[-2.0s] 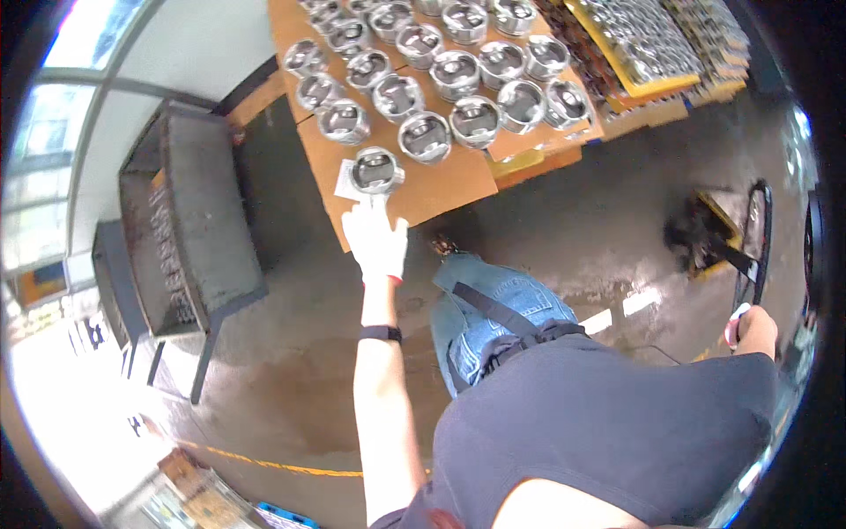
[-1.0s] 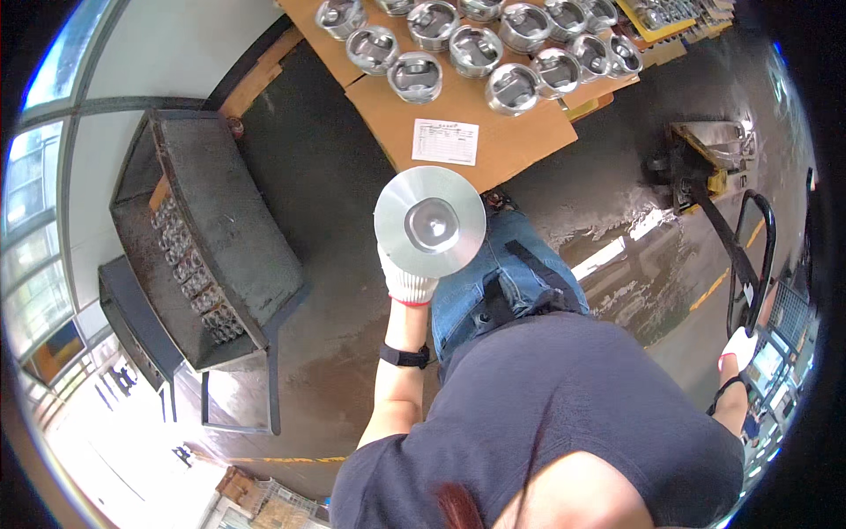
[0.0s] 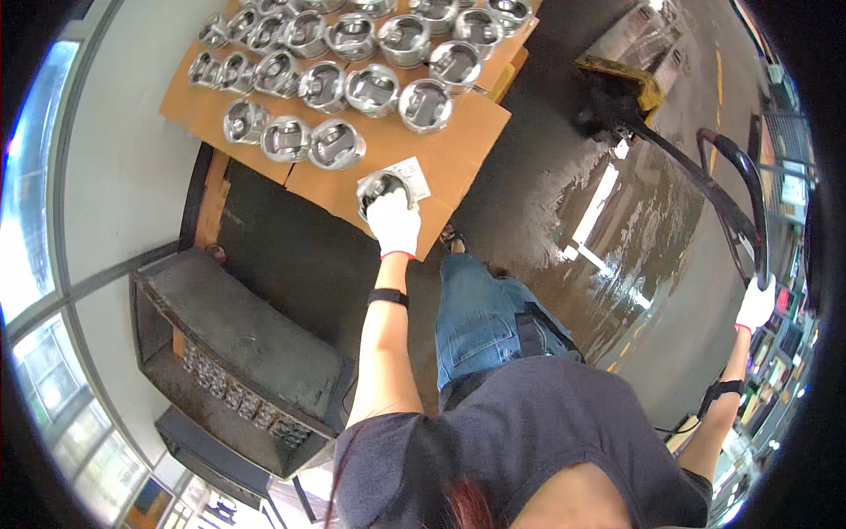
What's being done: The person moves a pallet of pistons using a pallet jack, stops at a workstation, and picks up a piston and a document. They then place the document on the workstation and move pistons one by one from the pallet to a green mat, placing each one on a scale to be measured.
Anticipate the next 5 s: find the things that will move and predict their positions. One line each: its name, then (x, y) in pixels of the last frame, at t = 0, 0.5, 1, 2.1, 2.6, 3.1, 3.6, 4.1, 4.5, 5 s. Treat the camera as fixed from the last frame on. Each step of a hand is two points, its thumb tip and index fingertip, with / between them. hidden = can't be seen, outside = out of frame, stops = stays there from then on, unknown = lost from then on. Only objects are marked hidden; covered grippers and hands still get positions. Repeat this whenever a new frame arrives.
silver metal piston: (385, 193) (393, 167) stops
yellow pallet jack with black handle: (624, 98) (606, 93) (598, 98) (543, 122) (531, 150) (517, 196) (502, 287) (492, 337) (499, 351) (476, 353)
left hand: (411, 201)/(401, 201) (433, 221)/(421, 205) (495, 161)/(524, 108) (437, 233)/(431, 224) (457, 282)/(451, 273) (453, 308)/(448, 303) (400, 322)/(397, 323) (477, 324)/(471, 317) (598, 378)/(604, 358) (583, 378)/(588, 363)
right hand: (761, 275)/(770, 272) (740, 204)/(752, 200) (582, 186)/(594, 186) (508, 255)/(512, 254) (516, 295)/(520, 291) (500, 324)/(508, 320) (514, 345)/(523, 351) (605, 337)/(607, 345) (676, 365)/(678, 368) (645, 402)/(655, 405)

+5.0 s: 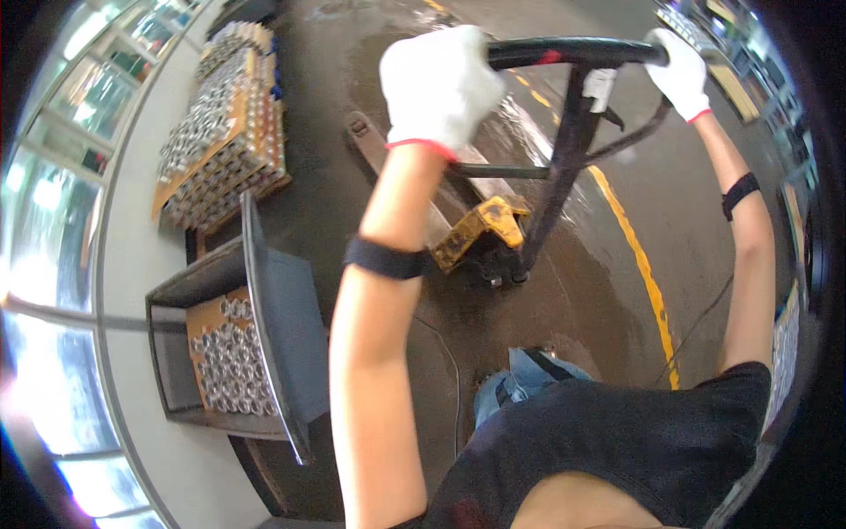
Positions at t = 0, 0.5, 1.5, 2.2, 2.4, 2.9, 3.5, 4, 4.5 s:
yellow pallet jack with black handle: (492, 225) (474, 207) (554, 115) (548, 82) (541, 78) (523, 51) (488, 33) (464, 42) (455, 52)
left hand: (493, 60)/(472, 53) (433, 23)/(417, 10) outside outside outside outside outside outside outside
right hand: (655, 51)/(656, 35) (680, 105)/(692, 86) (663, 14)/(668, 8) outside outside outside outside outside outside

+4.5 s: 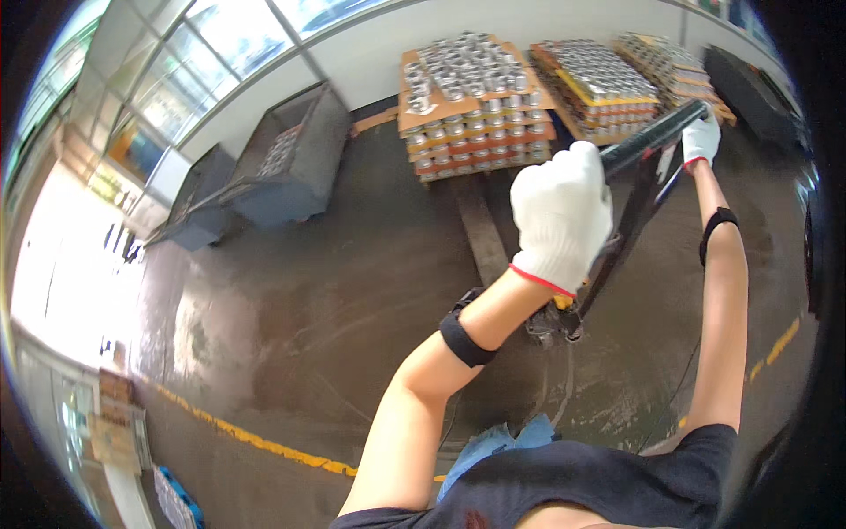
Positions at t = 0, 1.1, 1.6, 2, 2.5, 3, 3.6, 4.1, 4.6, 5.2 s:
yellow pallet jack with black handle: (555, 298) (466, 213) (442, 220) (447, 213) (443, 217) (435, 207) (449, 212) (448, 191) (446, 154) (413, 201)
left hand: (597, 181)/(579, 166) (332, 85)/(324, 77) (353, 59)/(345, 45) (361, 54)/(349, 42) (357, 61)/(348, 53) (363, 67)/(357, 60) (348, 72)/(333, 63) (317, 107)/(310, 99) (390, 254)/(389, 255) (400, 368)/(399, 369)
right hand: (694, 110)/(691, 104) (549, 71)/(556, 64) (565, 70)/(576, 59) (555, 71)/(568, 61) (575, 89)/(586, 81) (585, 74)/(592, 66) (564, 51)/(575, 45) (560, 81)/(577, 70) (555, 234)/(559, 230) (468, 371)/(475, 371)

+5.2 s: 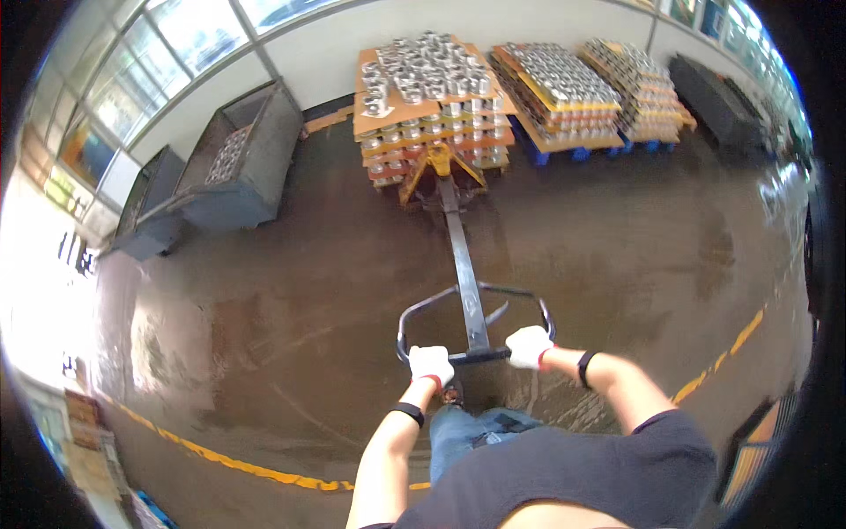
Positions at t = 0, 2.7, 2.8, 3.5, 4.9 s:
yellow pallet jack with black handle: (443, 175) (485, 193) (488, 187) (481, 184) (488, 191)
left hand: (440, 359)/(436, 360) (561, 250)/(558, 251) (565, 252)/(563, 253) (564, 273)/(563, 270) (484, 309)/(476, 307)
right hand: (516, 351)/(519, 350) (621, 257)/(630, 252) (623, 260)/(632, 254) (614, 285)/(616, 279) (554, 293)/(558, 289)

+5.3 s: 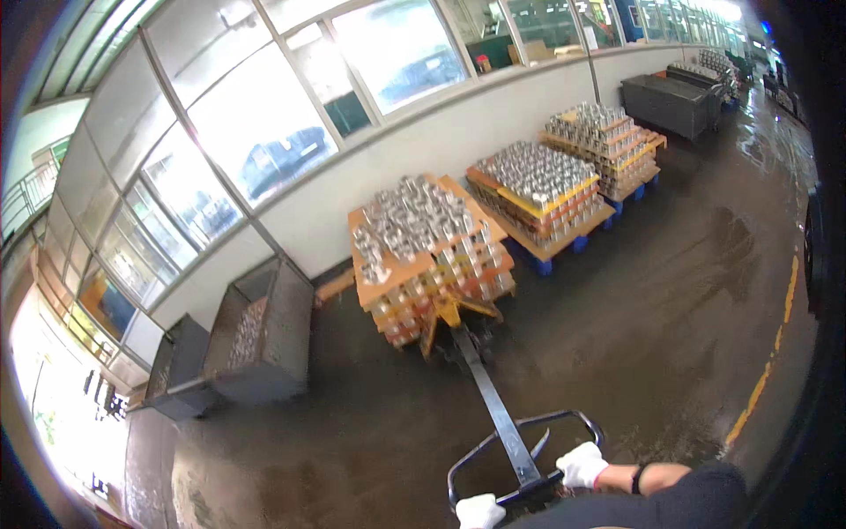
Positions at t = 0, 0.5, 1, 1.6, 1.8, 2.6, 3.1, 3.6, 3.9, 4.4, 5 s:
yellow pallet jack with black handle: (455, 324) (468, 317) (478, 320) (477, 330) (469, 323) (463, 287) (461, 298) (458, 305) (447, 317) (447, 318) (432, 312)
pallet of pistons layered with cardboard: (427, 254) (427, 254) (427, 254) (427, 254) (427, 254) (442, 239) (439, 240) (435, 244) (424, 252) (423, 254) (417, 250)
left hand: (497, 505)/(490, 501) (458, 398)/(454, 397) (471, 419)/(466, 416) (527, 475)/(522, 477) (517, 467)/(509, 466) (427, 426)/(419, 418) (442, 438)/(432, 431) (430, 452)/(418, 445) (397, 473)/(386, 468) (386, 473)/(377, 472) (379, 471)/(372, 469)
right hand: (568, 477)/(571, 473) (545, 356)/(549, 349) (564, 375)/(566, 372) (597, 441)/(600, 436) (577, 419)/(579, 415) (495, 392)/(497, 386) (509, 401)/(509, 397) (503, 414)/(500, 409) (481, 436)/(476, 431) (474, 428)/(470, 422) (454, 428)/(452, 423)

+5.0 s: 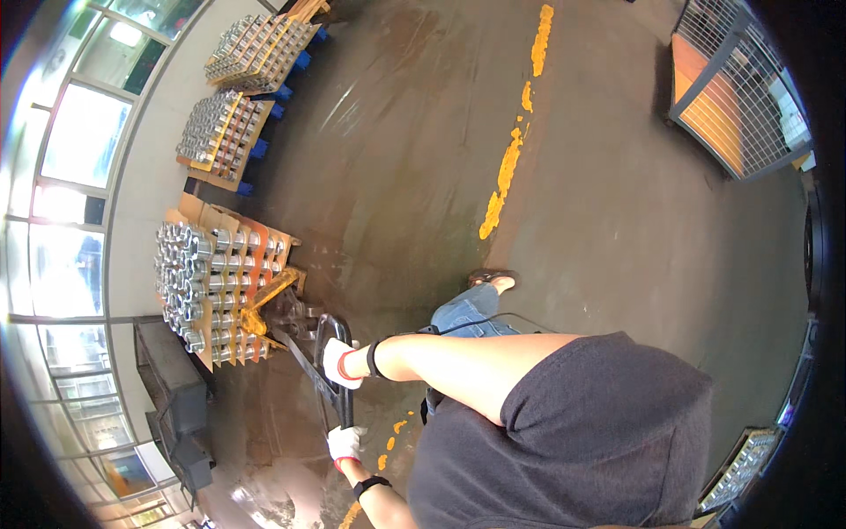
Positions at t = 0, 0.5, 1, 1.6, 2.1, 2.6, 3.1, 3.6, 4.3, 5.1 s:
yellow pallet jack with black handle: (268, 317) (293, 330) (279, 327) (340, 301) (392, 289) (455, 294) (473, 317) (519, 365) (562, 332) (579, 261)
pallet of pistons layered with cardboard: (221, 282) (230, 286) (224, 281) (261, 245) (287, 226) (347, 233) (352, 263) (412, 359) (466, 299) (493, 213)
left hand: (363, 428)/(359, 430) (417, 408)/(412, 413) (405, 413)/(399, 417) (496, 404)/(498, 407) (592, 368)/(590, 376) (646, 323)/(640, 338) (655, 327)/(644, 340) (658, 329)/(651, 337) (678, 346)/(665, 359) (693, 337)/(685, 357)
right hand: (358, 372)/(355, 368) (402, 346)/(399, 341) (388, 347)/(382, 339) (476, 327)/(466, 326) (555, 281)/(545, 285) (619, 233)/(611, 235) (624, 243)/(614, 244) (632, 247)/(623, 244) (669, 272)/(657, 272) (677, 283)/(659, 285)

